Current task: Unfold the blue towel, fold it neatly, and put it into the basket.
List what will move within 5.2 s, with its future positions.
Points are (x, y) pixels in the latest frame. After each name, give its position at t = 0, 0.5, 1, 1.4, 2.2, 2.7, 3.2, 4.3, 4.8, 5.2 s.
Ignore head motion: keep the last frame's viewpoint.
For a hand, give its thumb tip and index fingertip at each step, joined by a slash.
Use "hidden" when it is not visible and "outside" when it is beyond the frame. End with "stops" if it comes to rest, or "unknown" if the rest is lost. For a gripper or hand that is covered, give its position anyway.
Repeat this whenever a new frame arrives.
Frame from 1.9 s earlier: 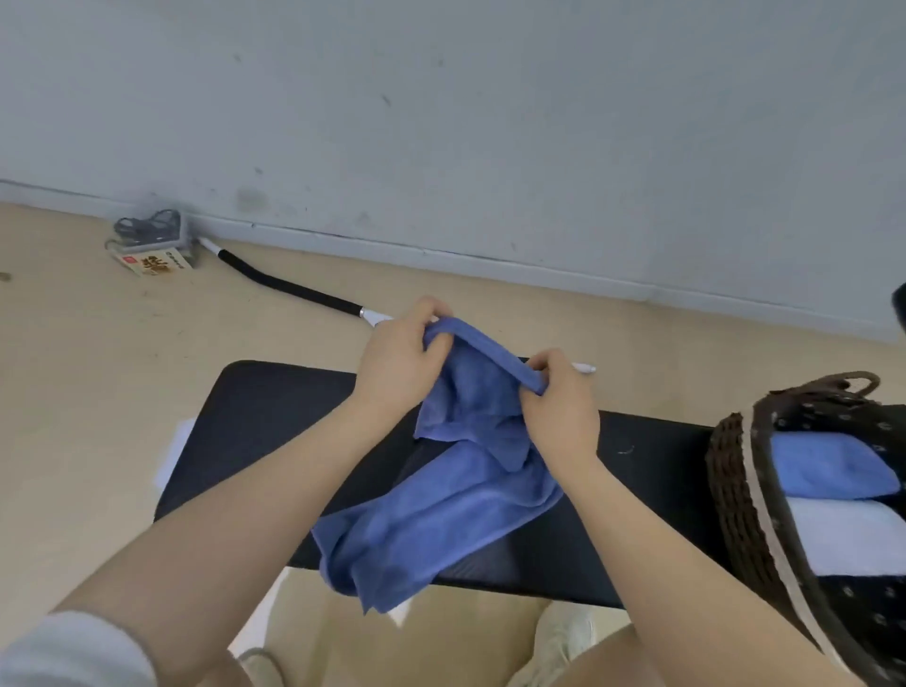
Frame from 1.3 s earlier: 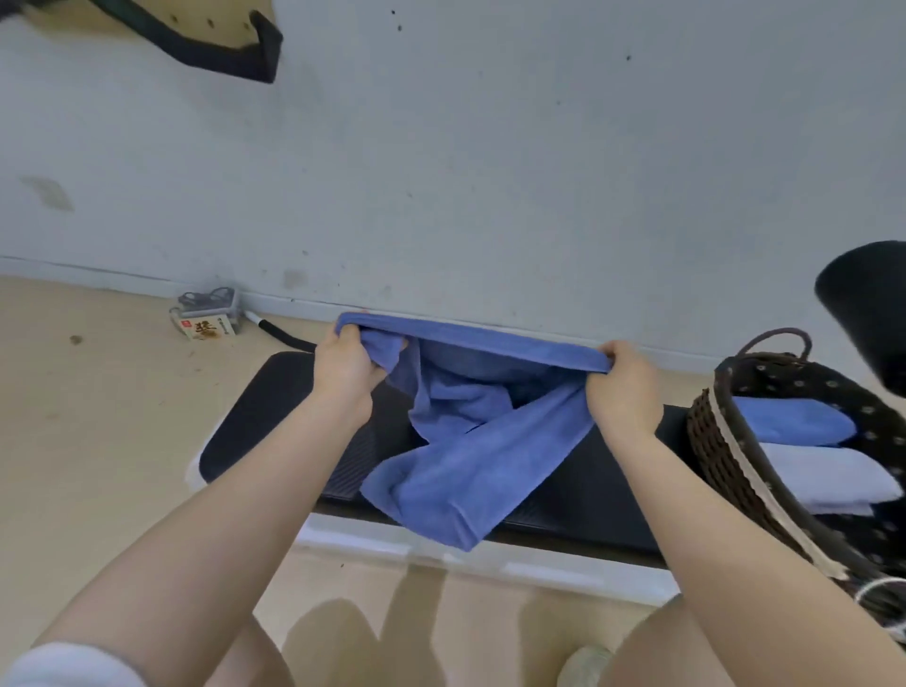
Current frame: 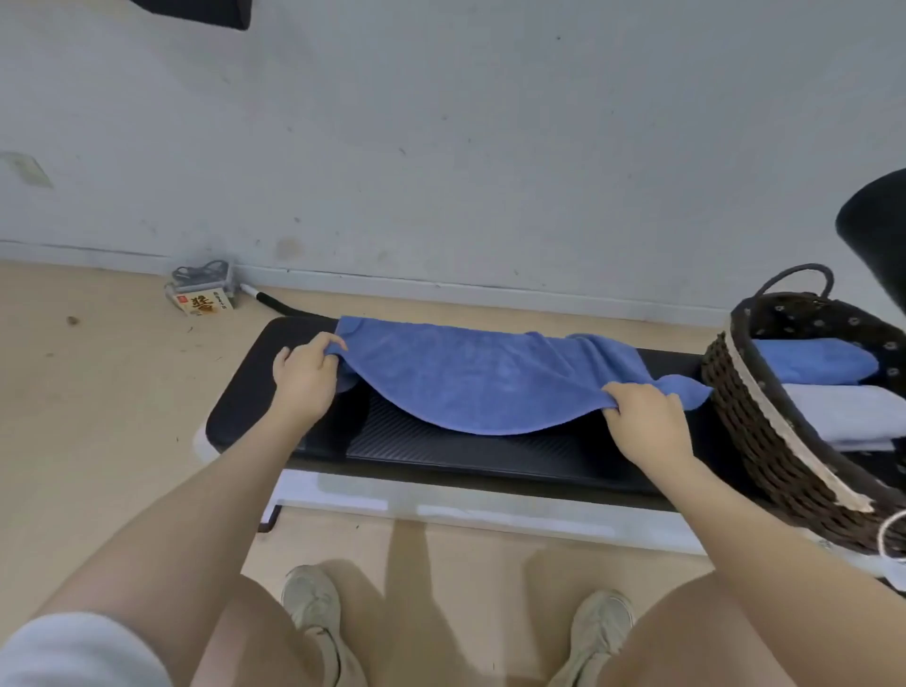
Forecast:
blue towel: (488, 377) (458, 423) (460, 387) (370, 430) (404, 438) (353, 426) (392, 409) (463, 392) (447, 404) (445, 411)
left hand: (323, 353)/(341, 355) (325, 427)/(300, 449) (303, 402)/(280, 405) (274, 371)/(256, 386) (279, 416)/(275, 416) (193, 416)/(207, 396) (349, 378)/(358, 364) (632, 381)/(625, 346) (630, 467)/(627, 416) (615, 477)/(614, 424)
right hand: (617, 400)/(619, 421) (574, 497)/(607, 501) (328, 372)/(311, 359) (306, 347)/(298, 347) (353, 348)/(339, 345) (276, 306)/(263, 295) (413, 353)/(404, 335) (672, 356)/(670, 337) (707, 474)/(718, 483) (696, 505)/(697, 518)

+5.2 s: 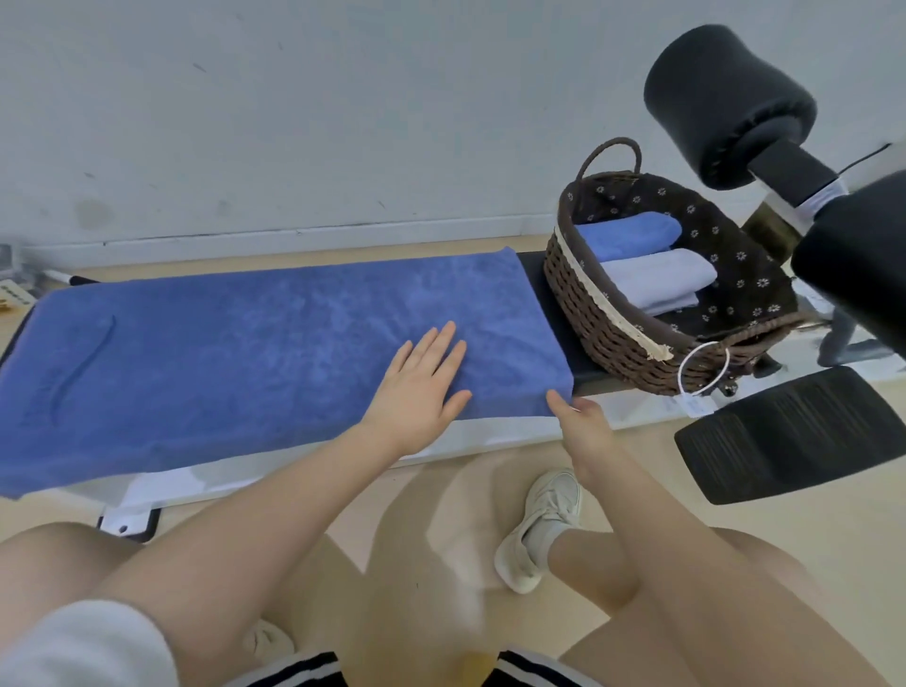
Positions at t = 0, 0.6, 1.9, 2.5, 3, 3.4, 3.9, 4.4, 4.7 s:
blue towel: (276, 361) (169, 364) (115, 325) (169, 331) (181, 331) (189, 330) (234, 303) (275, 127) (304, 133)
left hand: (465, 385)/(459, 333) (281, 361)/(289, 318) (105, 366)/(102, 366) (149, 364)/(173, 367) (143, 330)/(171, 358) (20, 260)/(48, 254) outside (53, 68)/(77, 44) (160, 181)/(179, 179)
right hand: (548, 392)/(553, 404) (286, 290)/(280, 300) (125, 357)/(121, 356) (177, 362)/(155, 363) (191, 409)/(213, 350) (339, 361)/(321, 355) (493, 173)/(499, 143) (464, 79)/(477, 55) (473, 176)/(467, 160)

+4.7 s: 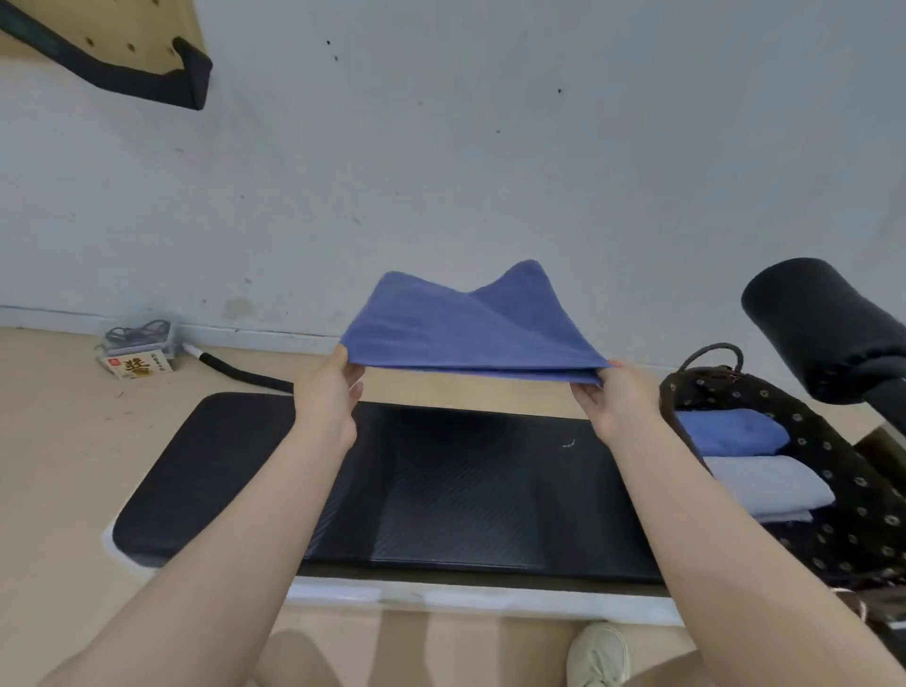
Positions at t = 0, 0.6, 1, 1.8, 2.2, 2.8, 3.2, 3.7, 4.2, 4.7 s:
blue towel: (470, 333) (457, 462) (462, 557) (472, 552) (474, 508) (476, 473) (472, 476) (472, 476) (495, 486) (493, 486)
left hand: (345, 342)/(357, 340) (326, 464)/(340, 449) (321, 586)/(320, 608) (331, 523)/(342, 542) (365, 432)/(382, 439) (382, 403)/(375, 424) (445, 441)/(449, 419) (456, 499)/(432, 426) (495, 510)/(483, 458) (486, 504)/(484, 458)
right hand: (588, 366)/(585, 352) (594, 487)/(571, 478) (607, 609)/(581, 617) (623, 563)/(601, 568) (600, 471)/(583, 476) (584, 440)/(586, 449) (478, 441)/(483, 413) (544, 488)/(566, 455) (594, 522)/(589, 520) (609, 548)/(606, 544)

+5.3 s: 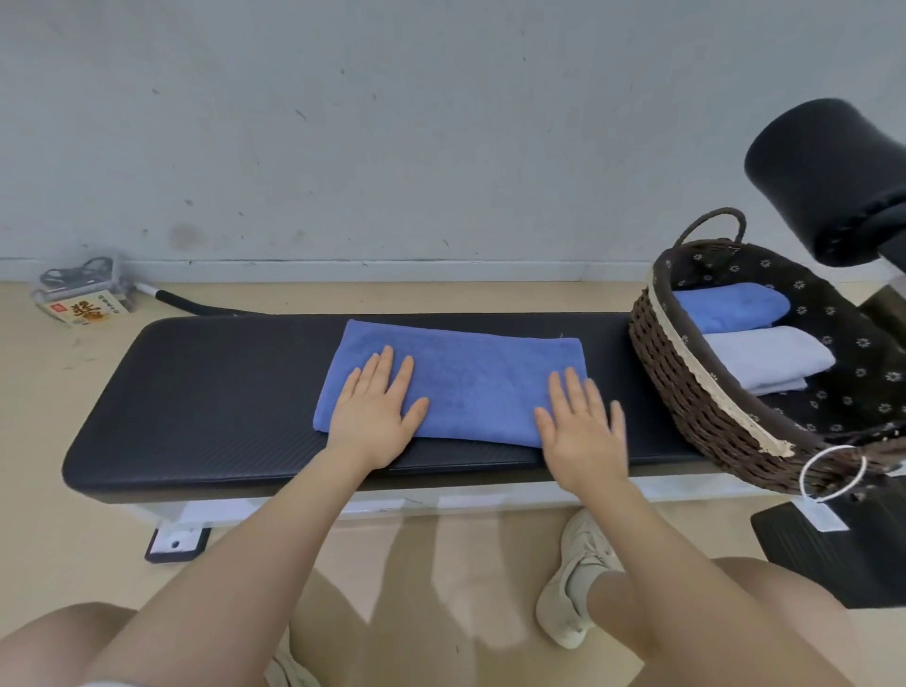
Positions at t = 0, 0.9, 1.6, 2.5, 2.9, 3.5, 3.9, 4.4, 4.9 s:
blue towel: (456, 385) (504, 387) (438, 397) (432, 388) (429, 386) (471, 390) (474, 384) (434, 373) (419, 402)
left hand: (422, 393)/(407, 350) (505, 415)/(497, 351) (406, 339)/(437, 349) (395, 369)/(398, 336) (442, 412)/(426, 351) (465, 403)/(457, 362) (464, 418)/(460, 360) (424, 357)/(397, 311) (430, 357)/(418, 371)
right hand: (538, 405)/(554, 372) (586, 374)/(581, 360) (413, 364)/(424, 362) (415, 423)/(460, 330) (427, 399)/(440, 344) (510, 383)/(520, 383) (498, 393)/(500, 370) (416, 448)/(410, 383) (415, 414)/(427, 383)

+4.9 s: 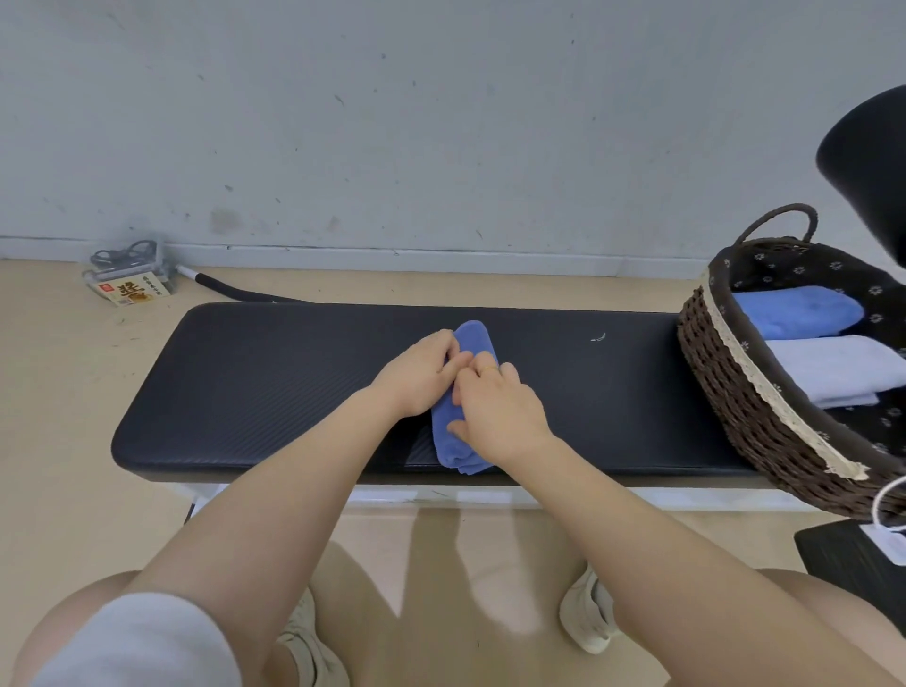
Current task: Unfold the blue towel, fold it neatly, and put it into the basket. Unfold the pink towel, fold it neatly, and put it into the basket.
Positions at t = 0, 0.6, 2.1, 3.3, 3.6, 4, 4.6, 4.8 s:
blue towel: (456, 399) (475, 431) (863, 425) (897, 416) stops
left hand: (468, 353)/(455, 368) (464, 403)/(457, 347) (798, 430)/(792, 391) (577, 351)/(590, 319) (463, 333)/(470, 306) (202, 252)/(224, 228) unknown
right hand: (452, 411)/(464, 381) (480, 473)/(514, 437) (868, 409)/(900, 377) (677, 309)/(675, 337) (515, 308)/(504, 302) (290, 193)/(290, 221) unknown

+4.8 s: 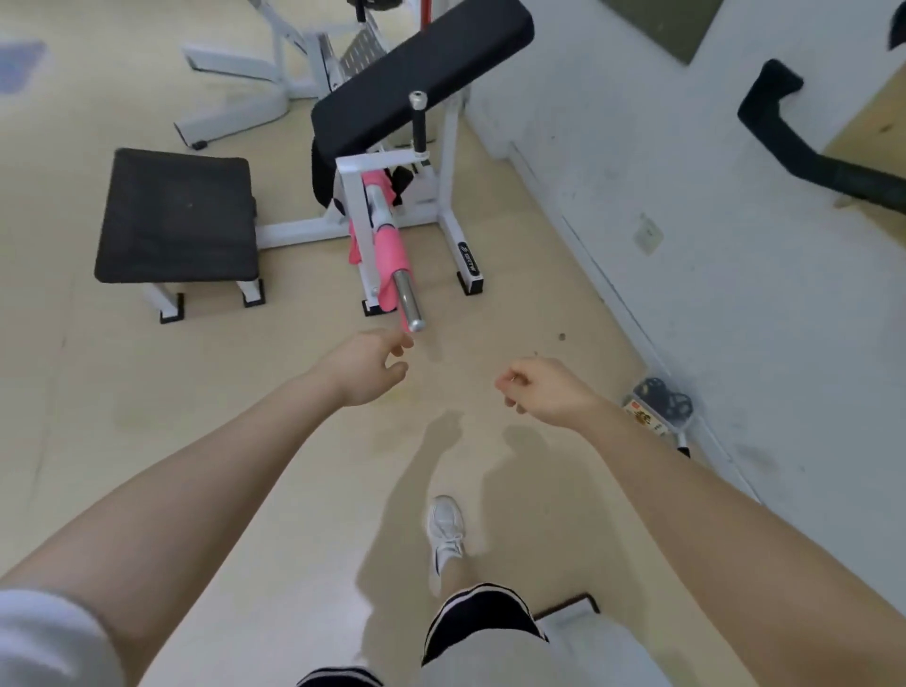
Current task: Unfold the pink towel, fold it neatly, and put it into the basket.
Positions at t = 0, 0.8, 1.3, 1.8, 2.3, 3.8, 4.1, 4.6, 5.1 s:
pink towel: (375, 188) (375, 188) (375, 188) (359, 192) (360, 204) (311, 410) (383, 560) outside outside
left hand: (403, 362)/(409, 340) (252, 107)/(264, 108) (271, 70)/(282, 76) (321, 107)/(329, 113) (321, 121)/(330, 125) (267, 317)/(269, 320) (384, 432)/(392, 448) outside outside
right hand: (505, 383)/(501, 397) (328, 123)/(324, 123) (335, 94)/(331, 98) (363, 142)/(361, 142) (358, 159)/(360, 160) (274, 341)/(273, 333) (395, 606)/(391, 594) outside outside

